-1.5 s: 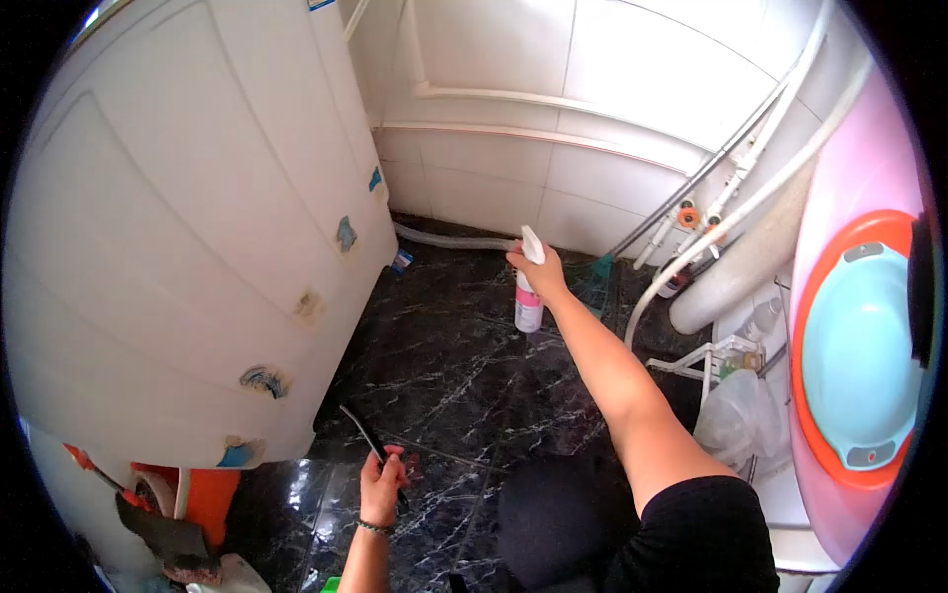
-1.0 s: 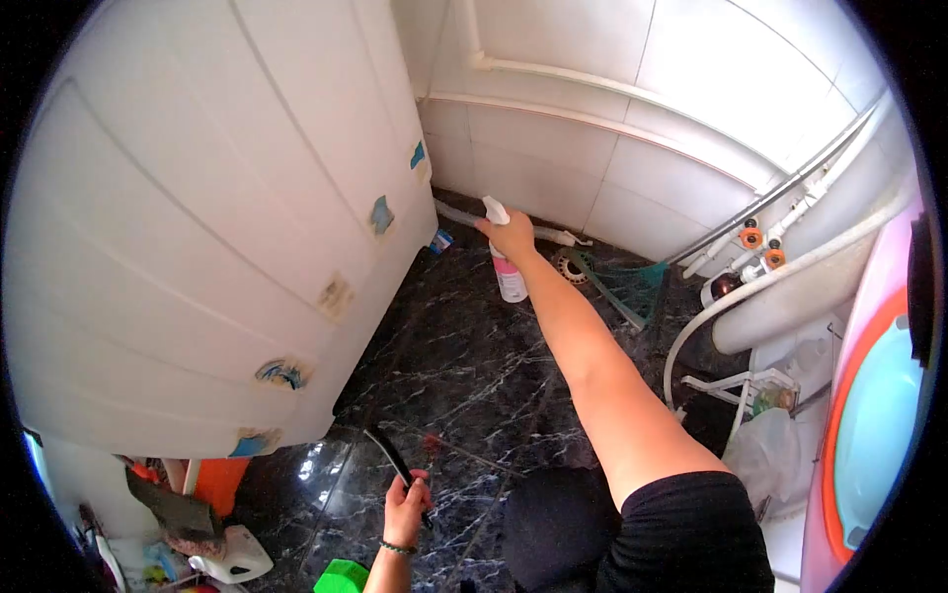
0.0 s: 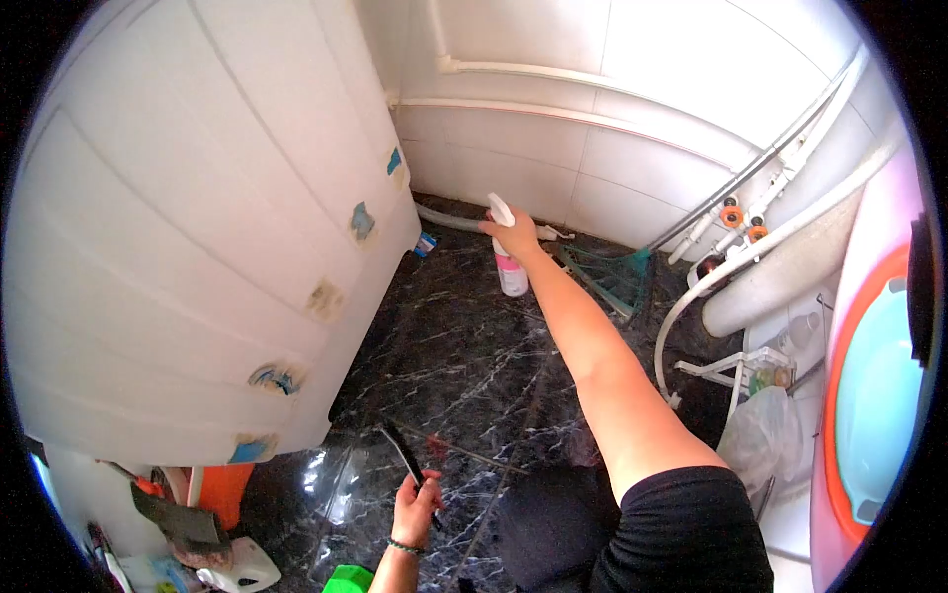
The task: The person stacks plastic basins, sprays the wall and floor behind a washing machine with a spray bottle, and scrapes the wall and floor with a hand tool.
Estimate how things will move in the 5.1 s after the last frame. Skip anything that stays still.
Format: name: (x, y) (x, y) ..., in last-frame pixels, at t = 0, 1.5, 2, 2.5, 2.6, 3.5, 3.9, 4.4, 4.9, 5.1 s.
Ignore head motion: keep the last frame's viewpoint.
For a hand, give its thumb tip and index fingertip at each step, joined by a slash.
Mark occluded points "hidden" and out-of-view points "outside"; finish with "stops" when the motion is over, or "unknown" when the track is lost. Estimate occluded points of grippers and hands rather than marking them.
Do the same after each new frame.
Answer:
white and pink spray bottle: (508, 256) (551, 329) (594, 471) outside outside outside outside hidden hidden hidden
thin black crevice brush: (409, 461) (418, 454) (370, 421) (347, 457) (352, 457) (322, 484) (274, 510) (602, 217) (584, 206) (578, 201)
left hand: (432, 479)/(438, 475) (437, 478)/(443, 474) (412, 479)/(418, 472) (397, 503)/(407, 496) (401, 505)/(410, 498) (341, 498)/(356, 487) (272, 517)/(275, 480) (353, 462)/(360, 453) (280, 439)/(281, 427) (238, 426)/(236, 410)
right hand: (481, 225)/(493, 216) (545, 289)/(557, 281) (578, 446)/(597, 402) (743, 575)/(759, 565) (757, 566)/(770, 555) (707, 576)/(714, 571) (315, 545)/(312, 525) (634, 220)/(624, 209) (608, 194)/(603, 191) (596, 195)/(588, 193)

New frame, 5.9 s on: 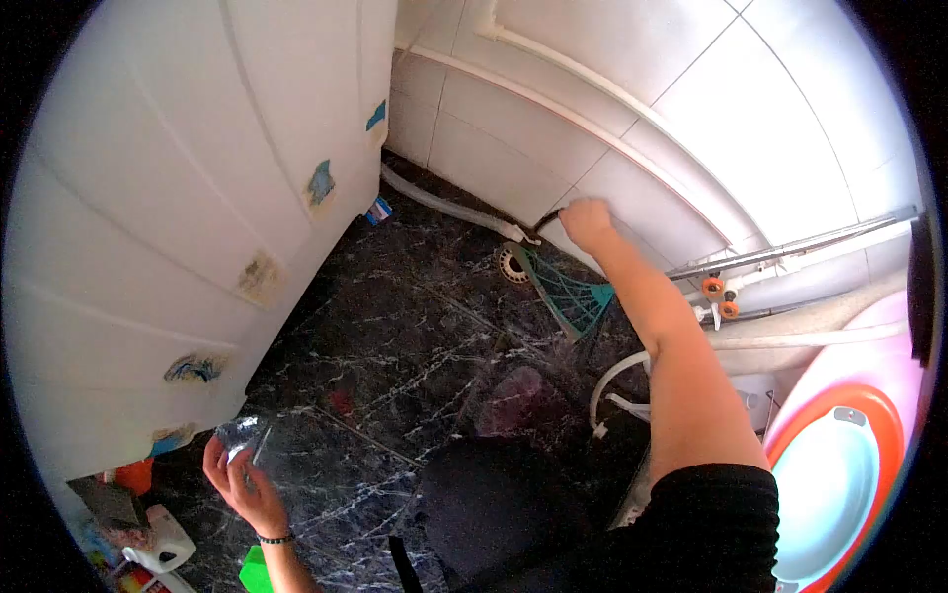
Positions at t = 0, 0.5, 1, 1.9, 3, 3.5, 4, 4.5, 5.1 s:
thin black crevice brush: (551, 216) (593, 261) (546, 223) hidden hidden (459, 165) (460, 175) (468, 148) (478, 160)
left hand: (244, 465)/(246, 453) (261, 459)/(264, 447) (286, 462)/(288, 448) (289, 454)/(290, 443) (289, 463)/(286, 451) (282, 470)/(281, 459) (285, 467)/(281, 456) (289, 465)/(286, 452) (303, 463)/(299, 446)
right hand: (570, 223)/(573, 223) (602, 252)/(603, 251) (574, 238)/(576, 240) (593, 244)/(597, 246) (480, 156)/(477, 151) (470, 171)/(470, 162) (456, 140)/(459, 139) (503, 184)/(492, 164) (508, 200)/(497, 179)

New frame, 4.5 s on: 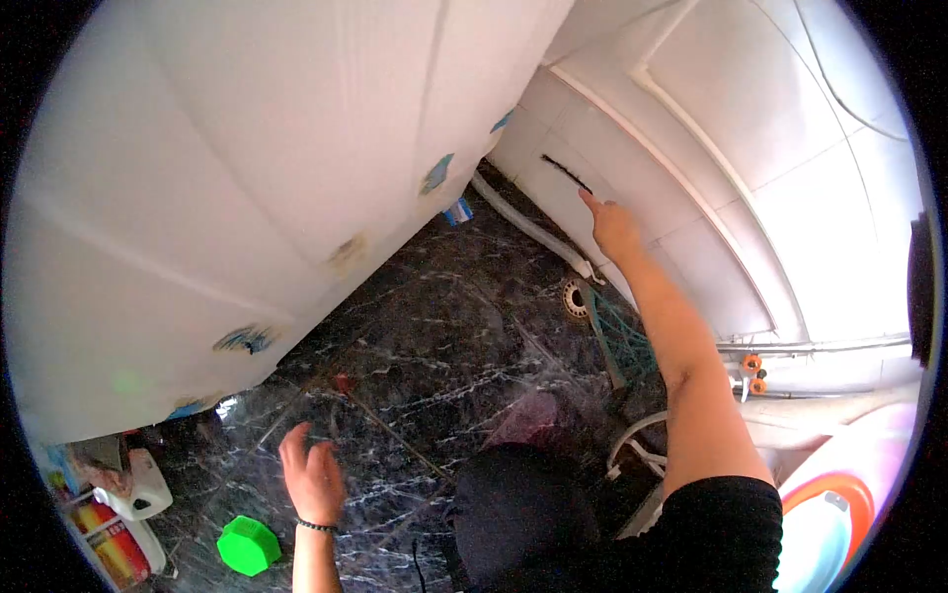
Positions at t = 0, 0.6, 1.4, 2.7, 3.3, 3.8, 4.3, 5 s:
thin black crevice brush: (575, 178) (579, 192) (565, 218) (566, 227) (516, 179) (516, 175) (496, 146) (497, 129)
left hand: (324, 458)/(325, 445) (338, 458)/(339, 441) (329, 462)/(328, 448) (266, 513)/(259, 496) (260, 523)/(253, 506) (245, 547)/(239, 523) (246, 543)/(243, 523) (261, 533)/(260, 518)
right hand: (600, 223)/(593, 200) (600, 239)/(592, 215) (584, 232)/(587, 230) (572, 248)/(574, 247) (517, 203)/(521, 210) (519, 204)/(518, 208) (495, 164)/(496, 169) (497, 145)/(498, 152)

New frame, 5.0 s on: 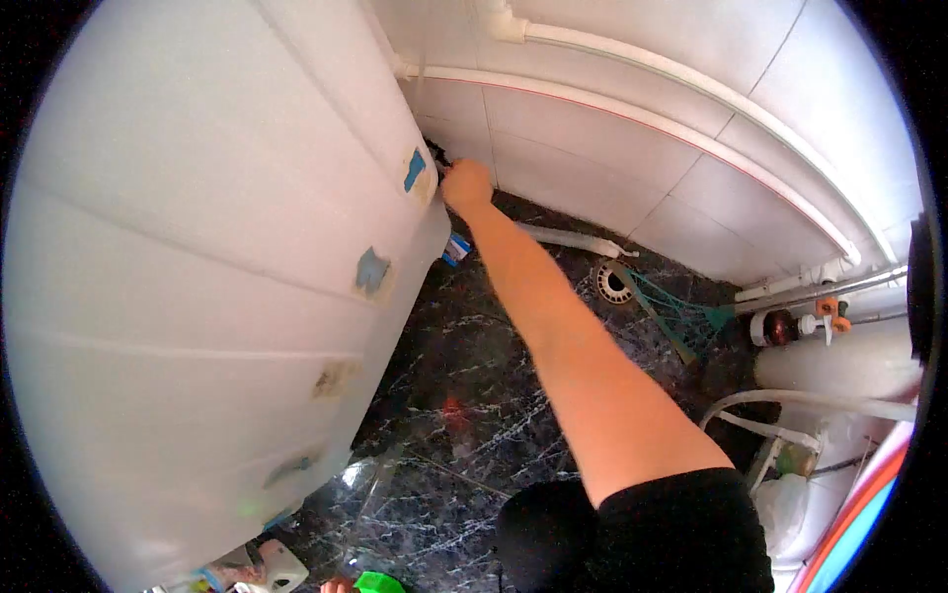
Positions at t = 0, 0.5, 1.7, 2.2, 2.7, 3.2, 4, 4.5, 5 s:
thin black crevice brush: (440, 156) (591, 224) (542, 181) (506, 151) (553, 167) (541, 167) (535, 203) (571, 219) (530, 199)
left hand: outside/(349, 583) outside/(328, 586) (340, 587)/(339, 578) outside (358, 592)/(355, 589) outside/(351, 592) outside/(361, 589) stops
right hand: (448, 172)/(456, 176) (605, 246)/(608, 244) (562, 202)/(572, 201) (537, 168)/(546, 165) (592, 193)/(605, 195) (574, 200)/(579, 196) (547, 213)/(560, 216) (580, 230)/(584, 227) (541, 211)/(554, 215)

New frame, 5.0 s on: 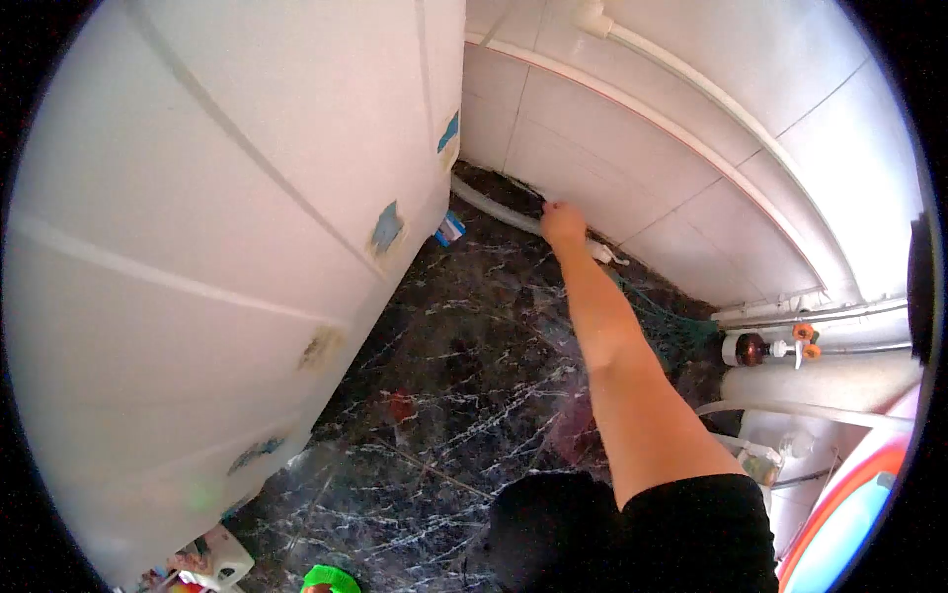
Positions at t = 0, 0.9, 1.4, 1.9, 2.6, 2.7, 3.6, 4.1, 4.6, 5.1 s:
thin black crevice brush: (532, 193) (685, 289) (701, 280) (701, 286) (700, 295) (658, 247) (640, 289) (626, 318) (607, 331) (473, 556)
left hand: outside/(322, 584) (320, 584)/(320, 579) outside outside (335, 592)/(332, 582) outside/(337, 587) (337, 584)/(333, 574) (362, 581)/(356, 570) (417, 589)/(421, 576) outside/(515, 583)
right hand: (542, 206)/(552, 212) (703, 304)/(698, 296) (714, 284)/(722, 287) (684, 274)/(690, 273) (691, 258)/(689, 253) (679, 258)/(675, 254) (728, 283)/(729, 281) (640, 336)/(638, 336) (621, 357)/(632, 343) (511, 580)/(516, 553)

